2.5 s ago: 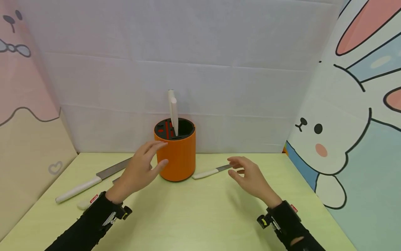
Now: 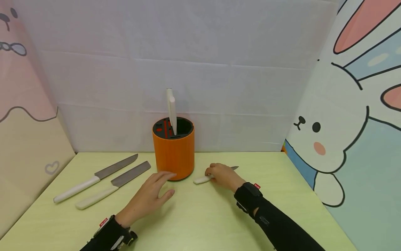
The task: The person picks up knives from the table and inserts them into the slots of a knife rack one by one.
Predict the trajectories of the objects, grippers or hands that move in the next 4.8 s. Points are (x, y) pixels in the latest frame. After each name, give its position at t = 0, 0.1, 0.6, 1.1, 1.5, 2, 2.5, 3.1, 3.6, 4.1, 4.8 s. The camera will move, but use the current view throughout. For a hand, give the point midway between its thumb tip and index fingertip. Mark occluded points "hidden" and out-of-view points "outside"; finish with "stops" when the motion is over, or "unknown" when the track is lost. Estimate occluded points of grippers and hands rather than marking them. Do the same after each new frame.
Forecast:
small white-handled paring knife: (214, 176) (215, 176) (218, 178) (217, 171) (215, 165) (209, 163) (203, 166) (204, 165) (202, 167) stops
right hand: (208, 179) (208, 180) (212, 180) (212, 169) (212, 163) (207, 160) (202, 162) (203, 162) (201, 162) stops

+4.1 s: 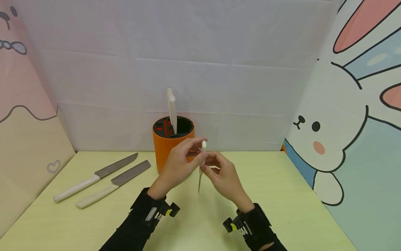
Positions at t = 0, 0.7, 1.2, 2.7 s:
small white-handled paring knife: (202, 166) (201, 166) (197, 162) (169, 97)
left hand: (206, 148) (205, 149) (198, 144) (171, 75)

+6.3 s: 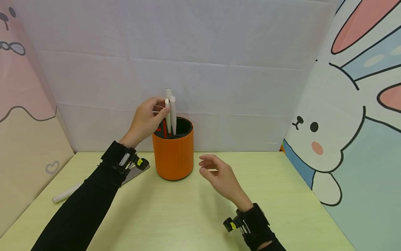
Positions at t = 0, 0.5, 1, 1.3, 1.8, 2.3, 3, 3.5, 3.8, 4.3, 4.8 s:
white-handled square-tipped cleaver: (128, 178) (128, 178) (128, 178) (128, 178) (128, 178) (128, 178) (128, 178) (128, 178) (128, 178) (128, 178) (120, 182)
left hand: (169, 105) (166, 105) (159, 115) (158, 131) (159, 167) (159, 181) (146, 180) (119, 182) (110, 185) (106, 192) (105, 194)
right hand: (199, 164) (201, 163) (208, 165) (215, 166) (222, 170) (224, 175) (224, 177) (218, 180) (218, 182) (216, 183) unknown

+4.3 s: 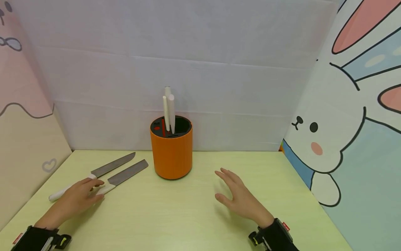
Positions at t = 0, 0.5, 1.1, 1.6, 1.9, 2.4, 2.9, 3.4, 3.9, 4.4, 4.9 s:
white-handled square-tipped cleaver: (112, 183) (113, 183) (113, 184) (114, 189) (116, 194) (120, 198) (129, 199) (144, 199) (162, 196) (178, 193) (191, 194)
left hand: (104, 191) (102, 193) (102, 194) (102, 199) (102, 204) (105, 208) (115, 207) (131, 206) (151, 202) (168, 199) (181, 198)

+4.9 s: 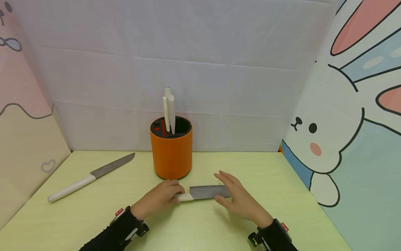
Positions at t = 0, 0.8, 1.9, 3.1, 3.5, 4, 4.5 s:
white-handled square-tipped cleaver: (192, 195) (200, 196) stops
left hand: (181, 199) (190, 201) (187, 196) (171, 189) stops
right hand: (214, 185) (214, 185) (214, 186) (190, 193) (185, 199) (186, 201) (187, 202)

